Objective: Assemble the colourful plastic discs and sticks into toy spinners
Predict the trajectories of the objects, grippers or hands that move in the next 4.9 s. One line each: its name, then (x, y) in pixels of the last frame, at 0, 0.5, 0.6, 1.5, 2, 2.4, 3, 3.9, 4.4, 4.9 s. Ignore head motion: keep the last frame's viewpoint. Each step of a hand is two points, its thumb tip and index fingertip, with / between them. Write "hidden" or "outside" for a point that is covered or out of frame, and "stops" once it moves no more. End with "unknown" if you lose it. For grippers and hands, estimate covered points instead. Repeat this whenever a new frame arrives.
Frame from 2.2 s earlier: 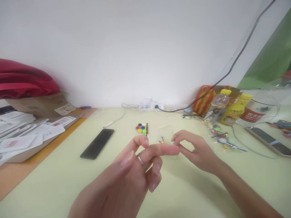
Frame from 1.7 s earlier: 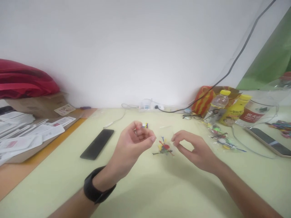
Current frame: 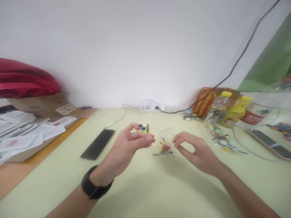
clear plastic bag of colourful spinners: (165, 146) (165, 146) (165, 146) (158, 159) (160, 160) (157, 160) (160, 164) (162, 165) stops
left hand: (153, 137)/(140, 130) (153, 140)/(142, 129) (152, 139)/(144, 129) (144, 144)/(141, 138) (157, 144)/(159, 135) (159, 146)/(157, 147) (158, 143)/(158, 147) (149, 140)/(154, 142) (160, 147)/(160, 146) (159, 145)/(157, 146)
right hand: (180, 146)/(177, 149) (179, 146)/(177, 149) (179, 145)/(177, 149) (176, 140)/(175, 128) (180, 142)/(177, 131) (168, 145)/(166, 142) (168, 145)/(168, 149) (175, 145)/(168, 148) (174, 143)/(168, 142) (170, 143)/(169, 152)

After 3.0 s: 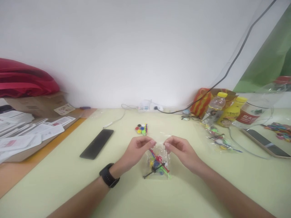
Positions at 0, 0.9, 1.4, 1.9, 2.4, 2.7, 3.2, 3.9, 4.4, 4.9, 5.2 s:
clear plastic bag of colourful spinners: (157, 162) (160, 163) (160, 164) (160, 163) (160, 169) (159, 166) (160, 163) (159, 159) (159, 158) stops
left hand: (156, 142)/(156, 146) (148, 139)/(152, 141) (158, 146)/(158, 145) (157, 144)/(156, 145) (160, 148)/(160, 149) (156, 145)/(154, 148) (155, 146)/(154, 145) (150, 144)/(152, 142) (152, 143)/(152, 141) (151, 141)/(152, 139) (153, 143)/(153, 139)
right hand: (165, 144)/(165, 148) (172, 144)/(165, 147) (171, 141)/(165, 141) (167, 142)/(167, 151) (162, 146)/(162, 152) (165, 145)/(166, 148) (164, 144)/(165, 146) (169, 144)/(166, 144) (166, 142)/(164, 140) (169, 141)/(165, 140) (167, 143)/(165, 141)

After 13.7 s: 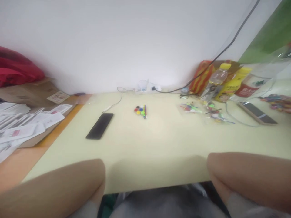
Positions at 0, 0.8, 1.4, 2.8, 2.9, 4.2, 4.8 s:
red plastic disc: (135, 110) (135, 110) (135, 110) (155, 116) (156, 126) stops

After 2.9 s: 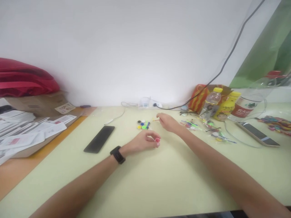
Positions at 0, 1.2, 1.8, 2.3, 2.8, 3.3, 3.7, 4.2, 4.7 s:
red plastic stick: hidden (162, 141) (161, 143) (161, 141) (158, 137) (160, 144) (161, 144) (166, 139) (172, 138)
left hand: (161, 145)/(160, 141) (162, 145)/(162, 143) (161, 145)/(160, 143) (157, 141)/(158, 141) (157, 139)/(157, 137) (158, 140)/(158, 138) (160, 142)/(160, 141) (154, 138)/(155, 134) (147, 134)/(150, 130)
right hand: (162, 120)/(157, 119) (162, 143)/(162, 141) (162, 144)/(163, 146) (163, 139)/(163, 139) (167, 136)/(169, 122) (165, 135)/(167, 136) (161, 142)/(163, 140) (169, 145)/(164, 139) (174, 137)/(172, 135)

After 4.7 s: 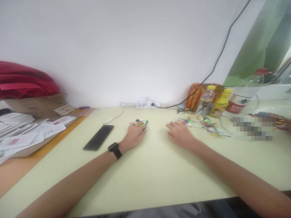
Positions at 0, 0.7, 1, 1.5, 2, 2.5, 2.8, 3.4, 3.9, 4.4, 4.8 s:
red plastic stick: (168, 132) (176, 131) (176, 131) (176, 131) (176, 131) (176, 131) (176, 131) (176, 131) (176, 131) hidden hidden
green plastic disc: (142, 125) (143, 131) (142, 132) (141, 131) (139, 126) (147, 136) (154, 143) (155, 143) (156, 142) stops
green plastic stick: hidden hidden hidden (147, 136) (150, 139) (153, 142) (157, 150) (154, 146) (153, 142) stops
blue plastic stick: (146, 124) (147, 129) (148, 133) (146, 126) stops
left hand: (145, 131)/(148, 128) (147, 132)/(148, 132) (145, 132)/(147, 130) (144, 130)/(146, 132) (143, 125)/(144, 126) (152, 137)/(153, 139) (157, 146)/(158, 143) (155, 138)/(155, 136) (158, 145)/(157, 141) (157, 144)/(160, 140) (157, 145)/(157, 143)
right hand: (171, 133)/(169, 132) (161, 146)/(158, 144) (161, 146)/(158, 144) (161, 146)/(158, 145) (154, 149)/(148, 141) (159, 139)/(154, 133) (160, 142)/(157, 144) (164, 143)/(165, 146) (162, 138)/(163, 142) (162, 139)/(162, 139) (162, 141)/(161, 137)

